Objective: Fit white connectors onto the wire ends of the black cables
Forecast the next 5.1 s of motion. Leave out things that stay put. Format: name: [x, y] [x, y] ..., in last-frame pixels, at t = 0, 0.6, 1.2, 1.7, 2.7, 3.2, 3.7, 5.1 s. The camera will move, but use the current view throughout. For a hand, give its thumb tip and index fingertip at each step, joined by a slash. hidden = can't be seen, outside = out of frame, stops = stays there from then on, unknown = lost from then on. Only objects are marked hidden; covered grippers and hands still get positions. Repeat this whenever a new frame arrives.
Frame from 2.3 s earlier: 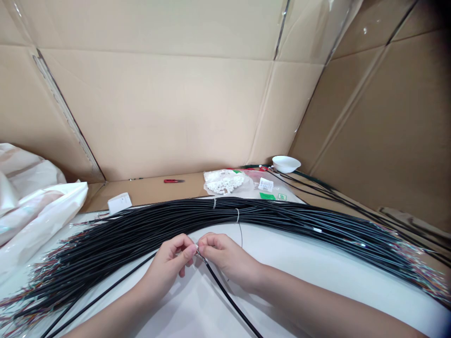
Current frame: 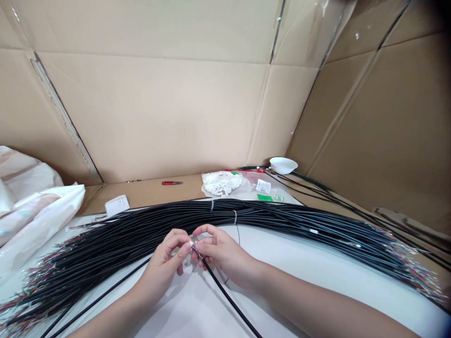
black cable with colored wire ends: [228, 297] [226, 284] [213, 279] [217, 281] [220, 285] [222, 284] [222, 284] [215, 292]
left hand: [190, 243]/[196, 251] [190, 241]/[194, 248] [192, 244]/[197, 254] [186, 241]/[192, 241] [187, 242]/[193, 246] [188, 244]/[193, 246] [187, 241]/[191, 248] [190, 246]/[190, 259]
right hand: [194, 245]/[194, 237] [199, 240]/[198, 237] [194, 247]/[196, 257] [194, 241]/[195, 249] [196, 240]/[199, 247] [197, 245]/[200, 238] [197, 242]/[200, 233] [192, 257]/[197, 261]

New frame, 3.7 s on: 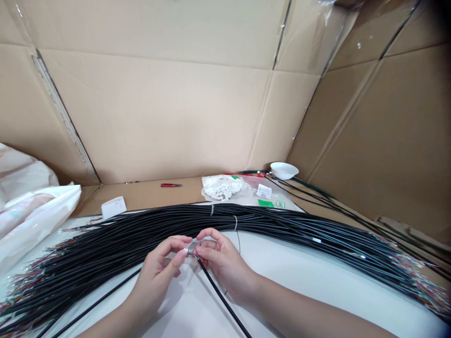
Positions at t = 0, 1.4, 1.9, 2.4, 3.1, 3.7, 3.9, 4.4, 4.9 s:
black cable with colored wire ends: [223, 298] [215, 306] [215, 306] [217, 307] [221, 305] [219, 305] [219, 305] [221, 304] [227, 302]
left hand: [186, 249]/[190, 255] [189, 254]/[188, 267] [191, 253]/[192, 265] [191, 254]/[191, 265] [191, 254]/[191, 261] [190, 254]/[190, 263] [192, 256]/[190, 263] [192, 256]/[191, 262] [189, 249]/[193, 252]
right hand: [197, 250]/[200, 240] [191, 266]/[196, 270] [193, 268]/[197, 271] [193, 266]/[197, 270] [192, 257]/[197, 263] [189, 258]/[194, 269] [189, 259]/[194, 270] [190, 258]/[195, 268] [193, 251]/[196, 249]

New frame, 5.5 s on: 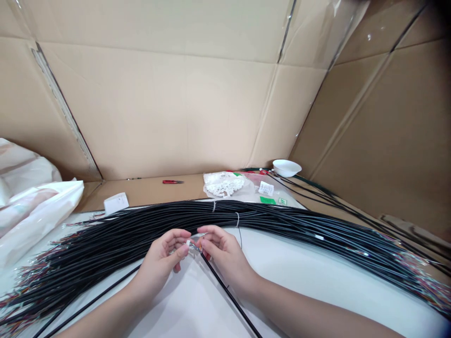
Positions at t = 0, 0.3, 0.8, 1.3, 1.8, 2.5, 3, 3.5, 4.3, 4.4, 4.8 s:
black cable with colored wire ends: [228, 294] [227, 293] [226, 293] [226, 293] [228, 293] [226, 294] [226, 296] [226, 296] [225, 299] stops
small white connector: [188, 243] [188, 242] [188, 242] [188, 242] [189, 243] [188, 244] [189, 246] [189, 246] [192, 250] [193, 252] [195, 255]
left hand: [191, 243]/[191, 236] [190, 243]/[191, 238] [190, 244]/[191, 238] [190, 244]/[192, 240] [191, 245]/[193, 240] [191, 246]/[195, 236] [192, 248]/[197, 239] [192, 248]/[198, 242] [194, 250]/[194, 242] [195, 252]/[194, 243] [196, 255]/[194, 246]
right hand: [200, 240]/[198, 233] [200, 241]/[202, 232] [199, 242]/[201, 232] [199, 242]/[201, 233] [198, 242]/[201, 233] [198, 247]/[202, 244] [195, 249]/[200, 245] [200, 244]/[200, 244] [198, 256]/[199, 260] [199, 259]/[199, 263] [200, 263]/[201, 266]

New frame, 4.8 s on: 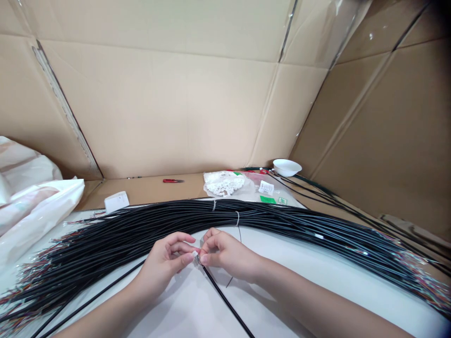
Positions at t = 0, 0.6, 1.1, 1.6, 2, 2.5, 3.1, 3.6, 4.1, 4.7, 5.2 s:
black cable with colored wire ends: [225, 300] [224, 300] [223, 299] [221, 299] [220, 300] [222, 299] [226, 300] [226, 301] [227, 302] [230, 305] [243, 320]
left hand: [196, 253]/[194, 244] [196, 252]/[195, 244] [196, 250]/[195, 245] [197, 251]/[200, 249] [197, 250]/[199, 249] [196, 249]/[197, 249] [195, 249]/[197, 249] [196, 249]/[197, 250] [197, 250]/[198, 251] [196, 250]/[199, 249] [197, 251]/[199, 252]
right hand: [201, 261]/[201, 264] [200, 261]/[201, 266] [201, 251]/[201, 257] [200, 253]/[200, 258] [198, 252]/[201, 259] [200, 250]/[200, 256] [204, 249]/[201, 252] [204, 248]/[202, 253] [204, 249]/[203, 253] [204, 248]/[202, 252] [204, 249]/[201, 256]

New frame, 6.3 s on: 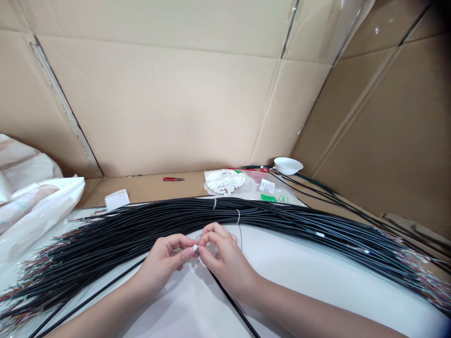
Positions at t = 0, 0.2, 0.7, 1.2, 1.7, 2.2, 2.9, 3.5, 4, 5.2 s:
left hand: [197, 250]/[201, 248] [198, 251]/[201, 252] [193, 242]/[195, 241] stops
right hand: [204, 246]/[202, 254] [203, 248]/[201, 256] [210, 233]/[206, 236] [198, 242]/[204, 232] [200, 241]/[204, 234] [204, 241]/[202, 239] [203, 241]/[202, 237] [200, 241]/[203, 251] [200, 242]/[201, 252] [201, 242]/[201, 245]

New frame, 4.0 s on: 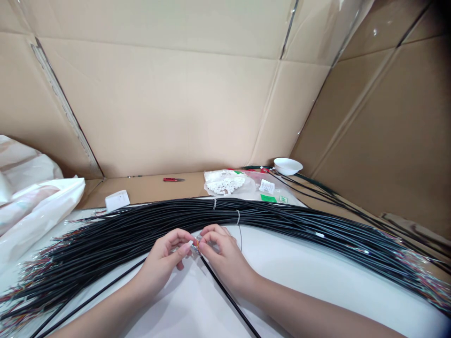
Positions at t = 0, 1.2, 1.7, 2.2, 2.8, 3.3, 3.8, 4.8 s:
black cable with colored wire ends: [228, 295] [228, 294] [228, 295] [226, 299] [224, 300] [233, 311] [234, 309] [225, 301]
small white connector: [190, 243] [191, 242] [192, 243] [193, 247] [193, 252] [194, 250] [194, 247] [195, 252]
left hand: [193, 244]/[195, 243] [193, 242]/[194, 243] [193, 242]/[194, 242] [195, 248]/[201, 248] [194, 245]/[196, 257] [193, 246]/[195, 257] [197, 247]/[201, 246] [198, 252]/[201, 252]
right hand: [200, 242]/[201, 253] [201, 242]/[201, 246] [200, 243]/[198, 249] [199, 248]/[198, 258] [199, 251]/[198, 259] [200, 251]/[198, 256] [202, 249]/[200, 255] [204, 257]/[202, 261]

